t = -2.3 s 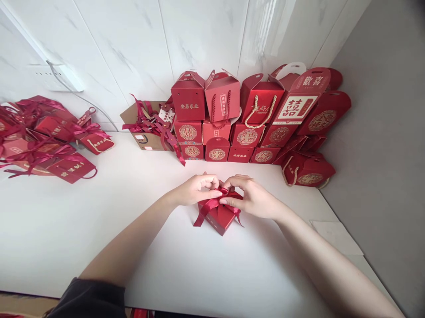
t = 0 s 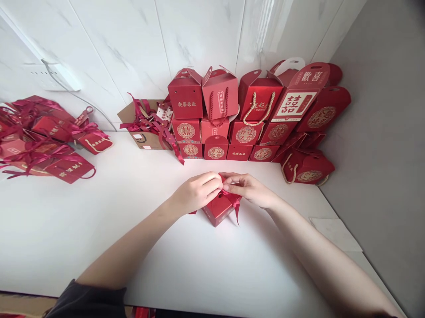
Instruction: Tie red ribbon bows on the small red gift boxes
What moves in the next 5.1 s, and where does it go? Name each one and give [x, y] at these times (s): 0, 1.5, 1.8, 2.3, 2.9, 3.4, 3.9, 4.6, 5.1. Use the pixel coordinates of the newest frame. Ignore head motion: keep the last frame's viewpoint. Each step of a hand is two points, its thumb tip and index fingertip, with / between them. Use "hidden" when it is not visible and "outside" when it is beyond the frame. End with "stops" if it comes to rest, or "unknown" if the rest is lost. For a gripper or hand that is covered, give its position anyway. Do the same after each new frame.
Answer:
red satin ribbon: [226, 194] [222, 191] [218, 192] [219, 191] [228, 190] [224, 185] [225, 188] [227, 201] [226, 197]
left hand: [218, 188]/[220, 193] [210, 195]/[203, 200] [195, 199]/[186, 202] [190, 191]/[193, 186] [217, 193]/[225, 195] [209, 188]/[208, 191] [215, 188]/[208, 192] [218, 195]/[208, 203] [220, 198]/[210, 200]
right hand: [224, 187]/[222, 193] [233, 185]/[236, 191] [234, 184]/[233, 188] [233, 176]/[232, 186] [224, 203]/[217, 188] [234, 190]/[222, 187] [238, 198]/[232, 200] [248, 218]/[242, 225] [231, 189]/[228, 189]

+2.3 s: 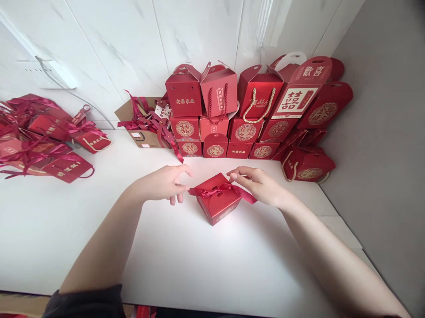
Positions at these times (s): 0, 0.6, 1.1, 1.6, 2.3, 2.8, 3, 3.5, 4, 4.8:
small red gift box: [218, 199] [219, 202] [219, 200] [219, 198] [219, 200] [220, 200] [220, 201] [217, 209] [217, 209] [217, 201]
red satin ribbon: [218, 190] [227, 189] [223, 184] [224, 187] [227, 200] [225, 196] [225, 197] [217, 210] [215, 209] [217, 198]
left hand: [189, 190]/[192, 185] [216, 191]/[224, 194] [208, 187]/[207, 190] [214, 186]/[207, 191] [217, 194]/[207, 202] [219, 197]/[209, 199] [217, 196]/[210, 204] [225, 207]/[200, 204] [221, 215]/[198, 203] [212, 203]/[206, 199]
right hand: [232, 175]/[231, 185] [223, 202]/[216, 187] [233, 189]/[221, 185] [238, 196]/[231, 198] [247, 217]/[241, 224] [230, 187]/[227, 187] [229, 189]/[230, 191] [227, 197]/[231, 204] [230, 204]/[232, 209] [230, 190]/[236, 196]

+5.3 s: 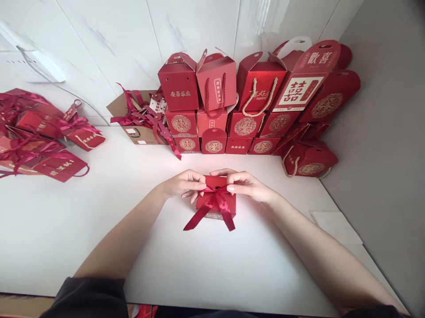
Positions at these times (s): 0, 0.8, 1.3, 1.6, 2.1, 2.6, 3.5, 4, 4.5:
small red gift box: [216, 198] [217, 197] [216, 186] [215, 186] [215, 186] [217, 187] [207, 201] stops
red satin ribbon: [216, 194] [217, 192] [217, 179] [216, 180] [216, 178] [215, 182] [206, 196] stops
left hand: [208, 186]/[200, 195] [206, 185]/[198, 191] [208, 169]/[198, 180] [208, 169]/[198, 180] [203, 168]/[197, 178] [203, 176]/[198, 187] [193, 187]/[189, 198] [196, 188]/[187, 198] [200, 188]/[190, 198]
right hand: [228, 187]/[232, 196] [232, 181]/[238, 190] [228, 172]/[234, 182] [228, 173]/[237, 183] [230, 170]/[238, 181] [239, 166]/[236, 174] [239, 203]/[231, 197] [232, 205]/[230, 213] [235, 203]/[239, 211]

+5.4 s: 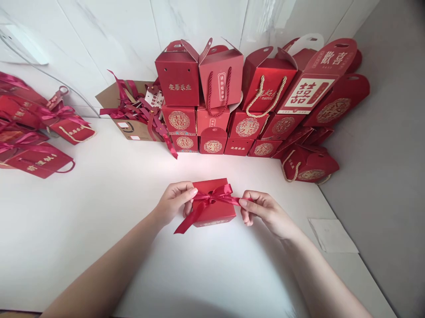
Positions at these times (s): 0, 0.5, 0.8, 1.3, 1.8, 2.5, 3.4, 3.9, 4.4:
small red gift box: [213, 202] [213, 204] [211, 205] [212, 210] [213, 209] [214, 211] [215, 215] [216, 218] [216, 218]
red satin ribbon: [212, 198] [211, 200] [209, 200] [214, 201] [216, 203] [215, 207] [212, 210] [213, 213] [213, 213]
left hand: [196, 189]/[188, 202] [198, 189]/[189, 201] [196, 190]/[188, 201] [207, 213]/[194, 209] [201, 202]/[196, 210] [209, 211]/[193, 221] [206, 221]/[184, 235] [200, 218]/[190, 207] [200, 207]/[190, 217]
right hand: [240, 201]/[247, 212] [242, 207]/[250, 220] [246, 220]/[247, 232] [238, 189]/[234, 191] [220, 193]/[228, 201] [223, 194]/[231, 206] [218, 199]/[229, 207] [221, 200]/[228, 208] [225, 207]/[234, 215]

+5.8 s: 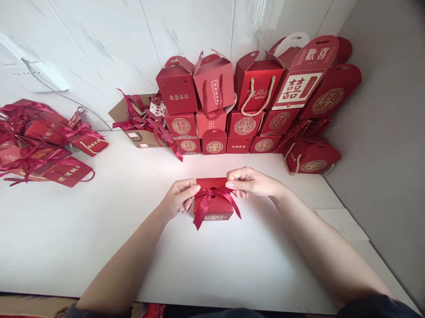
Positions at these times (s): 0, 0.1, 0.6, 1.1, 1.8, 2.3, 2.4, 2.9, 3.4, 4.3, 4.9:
small red gift box: [213, 199] [214, 198] [209, 197] [210, 196] [215, 200] [216, 201] [216, 201] [218, 204] stops
red satin ribbon: [212, 193] [213, 191] [205, 196] [209, 189] [214, 195] [215, 196] [215, 196] [214, 199] [216, 198] stops
left hand: [200, 186]/[190, 197] [198, 186]/[189, 198] [195, 184]/[190, 198] [205, 195]/[190, 200] [212, 202]/[207, 201] [209, 205]/[206, 205] [204, 203]/[206, 205] [197, 198]/[190, 210] [205, 201]/[201, 216] [202, 221]/[190, 227] [206, 199]/[199, 208]
right hand: [226, 187]/[236, 192] [226, 184]/[233, 189] [213, 214]/[215, 212] [222, 181]/[222, 182] [223, 191]/[228, 204] [224, 191]/[226, 202] [224, 192]/[226, 202] [222, 188]/[226, 198] [225, 189]/[227, 197] [227, 190]/[234, 196] [226, 194]/[231, 198]

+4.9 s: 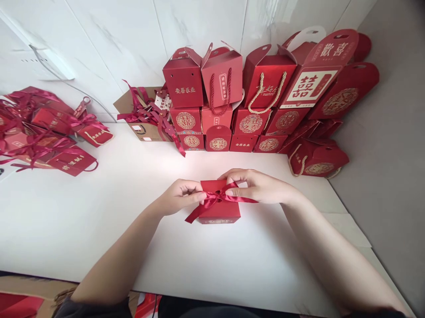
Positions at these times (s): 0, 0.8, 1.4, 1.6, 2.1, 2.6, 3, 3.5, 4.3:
small red gift box: [219, 202] [209, 198] [205, 203] [207, 204] [209, 205] [210, 209] [210, 207] [211, 206] [212, 203]
red satin ribbon: [218, 197] [197, 196] [209, 201] [208, 198] [211, 200] [211, 204] [211, 203] [210, 200] [210, 197]
left hand: [207, 195]/[199, 203] [200, 181]/[191, 195] [207, 191]/[187, 193] [206, 190]/[185, 194] [211, 205]/[194, 203] [208, 213]/[193, 206] [203, 214]/[193, 207] [201, 214]/[186, 204] [199, 195]/[188, 206]
right hand: [227, 191]/[232, 195] [203, 221]/[198, 214] [226, 227]/[218, 236] [232, 230]/[236, 236] [234, 217]/[243, 218] [234, 188]/[232, 192] [226, 200]/[236, 208] [228, 197]/[237, 205] [232, 199]/[237, 209]

